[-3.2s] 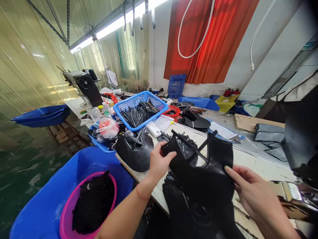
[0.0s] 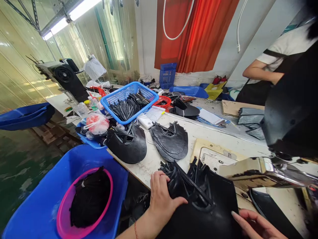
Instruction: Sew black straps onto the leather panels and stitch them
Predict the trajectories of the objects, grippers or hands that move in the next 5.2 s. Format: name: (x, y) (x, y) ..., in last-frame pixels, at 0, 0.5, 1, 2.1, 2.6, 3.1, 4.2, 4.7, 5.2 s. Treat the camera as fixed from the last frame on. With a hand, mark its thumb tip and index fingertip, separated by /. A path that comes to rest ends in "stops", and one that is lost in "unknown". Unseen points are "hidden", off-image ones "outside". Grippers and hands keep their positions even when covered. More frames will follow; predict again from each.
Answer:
black leather panel with crossed straps: (205, 218) (205, 213) (197, 201) (173, 143) (173, 143) (173, 143) hidden hidden hidden
black leather panel with crossed straps: hidden hidden hidden (202, 224) (205, 226) (195, 209) (172, 143) stops
black leather panel with crossed straps: hidden hidden hidden hidden hidden hidden (200, 225) (206, 237) (207, 223)
left hand: (184, 198)/(170, 181) (175, 191)/(186, 181) (164, 165)/(182, 160) (185, 205)/(169, 176) (183, 196)/(175, 175) (170, 173)/(181, 164) (180, 195)/(171, 177) (179, 186)/(184, 184) (169, 176)/(186, 176)

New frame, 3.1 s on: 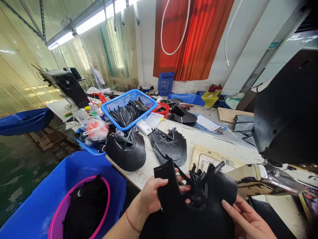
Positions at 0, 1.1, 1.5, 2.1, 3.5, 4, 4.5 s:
black leather panel with crossed straps: (195, 218) (171, 150) (171, 150) (171, 150) hidden hidden hidden
black leather panel with crossed straps: hidden (200, 235) outside (205, 230) (168, 153) stops
black leather panel with crossed straps: hidden hidden hidden hidden (203, 238) (211, 238) (193, 201)
left hand: (169, 180)/(179, 171) (180, 205)/(170, 185) (178, 194)/(183, 192) (168, 183)/(185, 184) (175, 209)/(165, 196) (178, 196)/(175, 184) (172, 160)/(173, 159)

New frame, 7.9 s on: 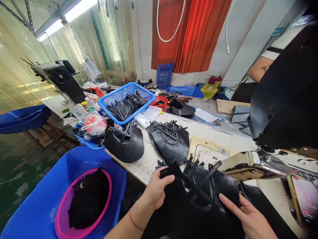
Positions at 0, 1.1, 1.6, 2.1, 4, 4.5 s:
black leather panel with crossed straps: (196, 214) (171, 141) (171, 141) (171, 141) hidden hidden
black leather panel with crossed straps: hidden (192, 215) (194, 213) (192, 209) (172, 139) (172, 139)
left hand: (177, 179)/(173, 172) (174, 191)/(165, 179) (175, 181)/(173, 177) (173, 174)/(172, 170) (162, 178)/(178, 175) (173, 185)/(161, 166)

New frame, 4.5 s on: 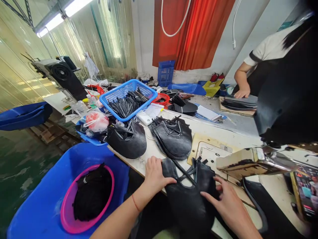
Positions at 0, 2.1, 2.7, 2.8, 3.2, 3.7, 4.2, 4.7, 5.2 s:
black leather panel with crossed straps: (190, 202) (175, 142) (175, 142) (175, 142) (175, 142) hidden hidden hidden hidden
black leather panel with crossed straps: hidden (187, 216) (198, 221) (198, 219) (197, 218) (200, 163) (171, 137) stops
plain black U-shaped leather panel: (268, 209) (268, 209) (268, 209) (268, 209) (268, 209) (268, 209) outside outside outside
left hand: (175, 183)/(163, 164) (170, 186)/(174, 175) (186, 202)/(169, 182) (186, 201)/(170, 181) (184, 199)/(171, 183) (172, 139)/(156, 124) (176, 177)/(173, 163) outside outside
right hand: (204, 190)/(213, 180) (208, 192)/(200, 180) (214, 204)/(222, 189) (213, 202)/(222, 187) (214, 203)/(223, 190) unknown

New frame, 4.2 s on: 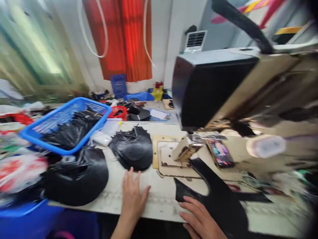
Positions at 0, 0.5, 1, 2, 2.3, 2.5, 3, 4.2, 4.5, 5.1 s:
plain black U-shaped leather panel: (221, 202) (242, 211) (253, 219) (263, 223) stops
thin black strap: (253, 199) (253, 199) (253, 199) (248, 204) (254, 205) (253, 206) (253, 209) (261, 211) stops
thin black strap: (252, 195) (252, 195) (252, 195) (252, 195) (252, 195) (252, 195) (252, 195) (266, 199) (271, 195) hidden
left hand: (148, 189)/(142, 175) outside/(225, 216) (196, 231)/(209, 214) (193, 238)/(193, 215) outside/(192, 216) outside/(193, 216) outside/(193, 217) (258, 222)/(264, 210) (257, 196)/(258, 200) (245, 190)/(233, 195)
right hand: (191, 220)/(181, 214) (279, 204)/(274, 200) (288, 204)/(278, 198) (277, 205)/(279, 210) (289, 209)/(288, 213) (288, 209)/(282, 209) (288, 212)/(281, 210) (282, 206)/(277, 204) (304, 207)/(296, 203) unknown

